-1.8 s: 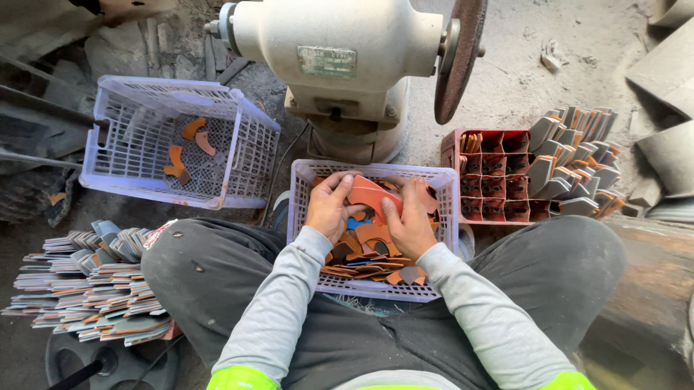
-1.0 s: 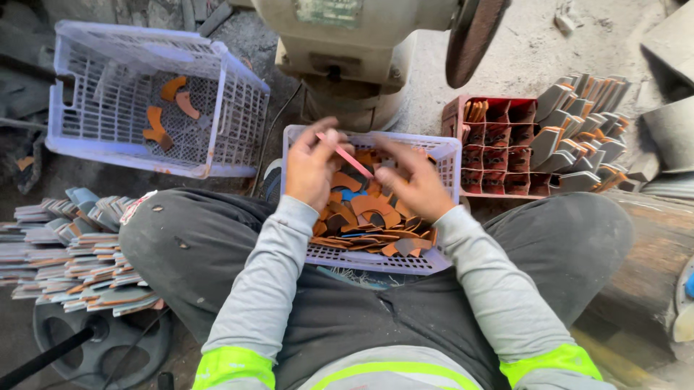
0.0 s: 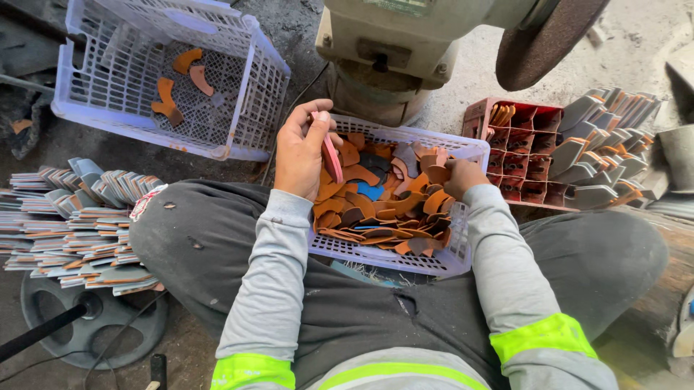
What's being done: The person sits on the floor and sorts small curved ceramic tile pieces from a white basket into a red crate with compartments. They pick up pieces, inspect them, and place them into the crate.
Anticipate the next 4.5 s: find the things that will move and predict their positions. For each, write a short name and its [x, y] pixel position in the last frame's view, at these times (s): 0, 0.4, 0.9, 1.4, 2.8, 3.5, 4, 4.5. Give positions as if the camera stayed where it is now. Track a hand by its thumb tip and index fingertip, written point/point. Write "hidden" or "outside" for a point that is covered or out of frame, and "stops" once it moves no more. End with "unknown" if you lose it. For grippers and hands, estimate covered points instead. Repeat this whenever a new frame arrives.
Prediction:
pink curved tile pieces: [331, 157] [343, 169] hidden hidden hidden hidden hidden hidden
blue curved tile pieces: [369, 190] [369, 190] hidden hidden hidden hidden [392, 215] [395, 208]
left hand: [324, 113]/[330, 103] [346, 123]/[348, 113] [356, 146]/[358, 139] [349, 145]/[351, 137] [353, 149]/[357, 142] [355, 174]/[358, 172] [371, 184]/[367, 162] [378, 203]/[359, 180]
right hand: [437, 185]/[443, 170] [372, 222]/[350, 202] [429, 170]/[433, 151] [355, 233]/[339, 216] [397, 214]/[415, 209] [347, 224]/[347, 207] [383, 189]/[382, 176] [387, 198]/[398, 184]

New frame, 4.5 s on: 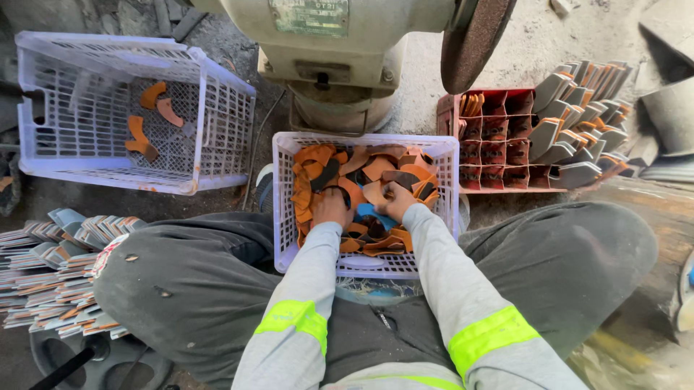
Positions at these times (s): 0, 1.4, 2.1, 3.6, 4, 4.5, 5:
pink curved tile pieces: hidden [342, 228] [341, 217] [332, 204] stops
blue curved tile pieces: [374, 213] [370, 191] [367, 178] [372, 167] [375, 164] [358, 168] [357, 169]
left hand: [359, 209]/[338, 188] [354, 178]/[355, 160] [354, 167]/[358, 144] [342, 148]/[348, 142] [350, 150]/[356, 140] [332, 146]/[341, 129] [333, 143]/[344, 125]
right hand: [367, 203]/[378, 186] [376, 209]/[367, 174] [373, 214]/[368, 164] [413, 150]/[404, 145] [382, 171]/[380, 154] [363, 195]/[358, 162] [359, 206]/[366, 170]

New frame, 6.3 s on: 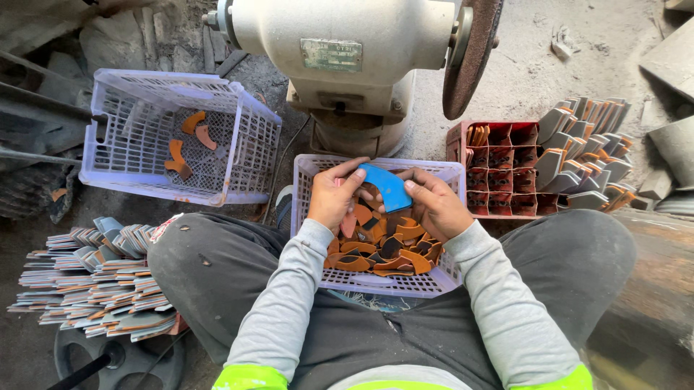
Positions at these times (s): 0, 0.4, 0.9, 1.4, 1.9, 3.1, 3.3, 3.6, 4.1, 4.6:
blue curved tile pieces: [387, 185] [393, 183] [391, 182] [438, 175] outside outside outside outside stops
left hand: [364, 172]/[368, 159] [372, 174]/[373, 154] [373, 176]/[375, 163] [371, 180]/[369, 168] [383, 221]/[380, 207] [377, 223]/[373, 210] [377, 204]/[374, 197] [377, 217]/[375, 212] [388, 217]/[385, 210] [419, 219]/[419, 212]
right hand: [409, 185]/[393, 182] [415, 180]/[395, 174] [408, 181]/[395, 177] [443, 180]/[447, 171] [688, 253]/outside outside unknown

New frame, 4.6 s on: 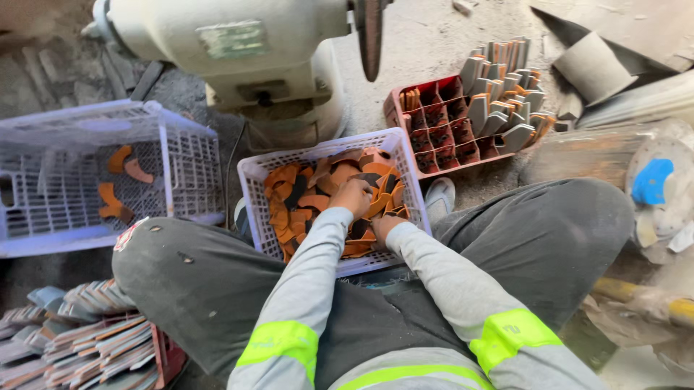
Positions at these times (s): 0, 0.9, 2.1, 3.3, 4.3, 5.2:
orange curved tile pieces: hidden [367, 184] [312, 195] [377, 164] [363, 175] [359, 169]
left hand: [375, 192]/[374, 186] [345, 181]/[339, 183] [305, 206]/[292, 196] [376, 205]/[373, 181] [345, 162]/[347, 158] [343, 155]/[344, 152]
right hand: [371, 247]/[374, 231] [367, 192]/[376, 186] [344, 204]/[343, 194] [375, 178]/[365, 168] [371, 161]/[363, 157] [358, 177]/[359, 153]

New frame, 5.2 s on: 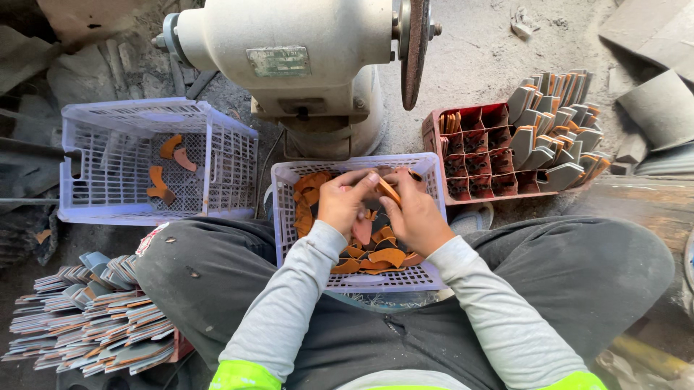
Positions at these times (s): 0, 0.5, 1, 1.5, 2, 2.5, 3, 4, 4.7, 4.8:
pink curved tile pieces: [362, 229] [356, 226] [354, 222] [353, 223] hidden hidden hidden hidden [369, 204] [367, 201]
orange curved tile pieces: [388, 192] [381, 185] [375, 185] [375, 188] [388, 189] [475, 132] [454, 139] hidden hidden hidden
left hand: [374, 176]/[376, 172] [363, 168]/[370, 155] [353, 164]/[364, 147] [356, 170]/[366, 148] [391, 193]/[389, 177] [391, 197]/[390, 183] [392, 213]/[391, 204] [378, 196]/[379, 197] [413, 186]/[409, 161] [415, 185]/[411, 166]
right hand: [385, 200]/[389, 176] [392, 211]/[381, 183] [397, 219]/[387, 191] [400, 220]/[391, 187] [387, 206]/[397, 190] [474, 132]/[485, 131] [451, 140]/[460, 134] [448, 133]/[460, 123] [439, 193]/[445, 175] [440, 189]/[445, 173]

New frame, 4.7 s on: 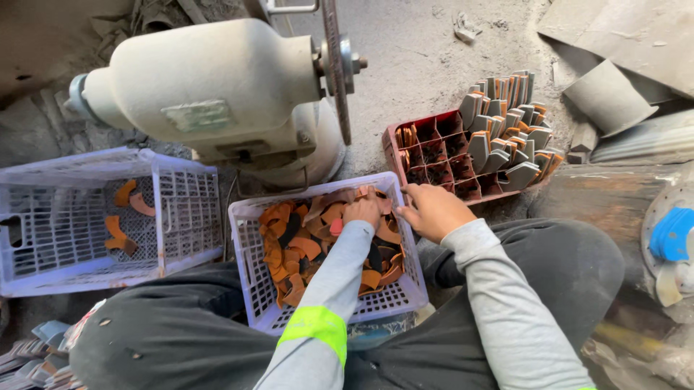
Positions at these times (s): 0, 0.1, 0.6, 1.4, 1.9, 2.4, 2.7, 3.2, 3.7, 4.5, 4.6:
pink curved tile pieces: [336, 226] [333, 224] [302, 261] [310, 274] [318, 285] hidden hidden hidden hidden hidden hidden
black curved tile piece: hidden hidden hidden [371, 185] [364, 207] [338, 206] [311, 199] [292, 205] [298, 204] [289, 206] [291, 206]
left hand: [377, 203]/[370, 178] [379, 202]/[372, 182] [349, 244]/[345, 241] [332, 217]/[336, 220] [334, 227]/[343, 220] [312, 210]/[314, 202] [284, 206]/[287, 199] [271, 214]/[273, 207] stops
right hand: [400, 210]/[404, 191] [400, 207]/[404, 188] [370, 209]/[368, 205] [381, 184]/[386, 178] [384, 205]/[385, 205] [384, 180]/[383, 166] [369, 201]/[375, 200] [371, 198]/[380, 193] [369, 197]/[378, 195] [340, 279]/[318, 262] [335, 297]/[308, 280]

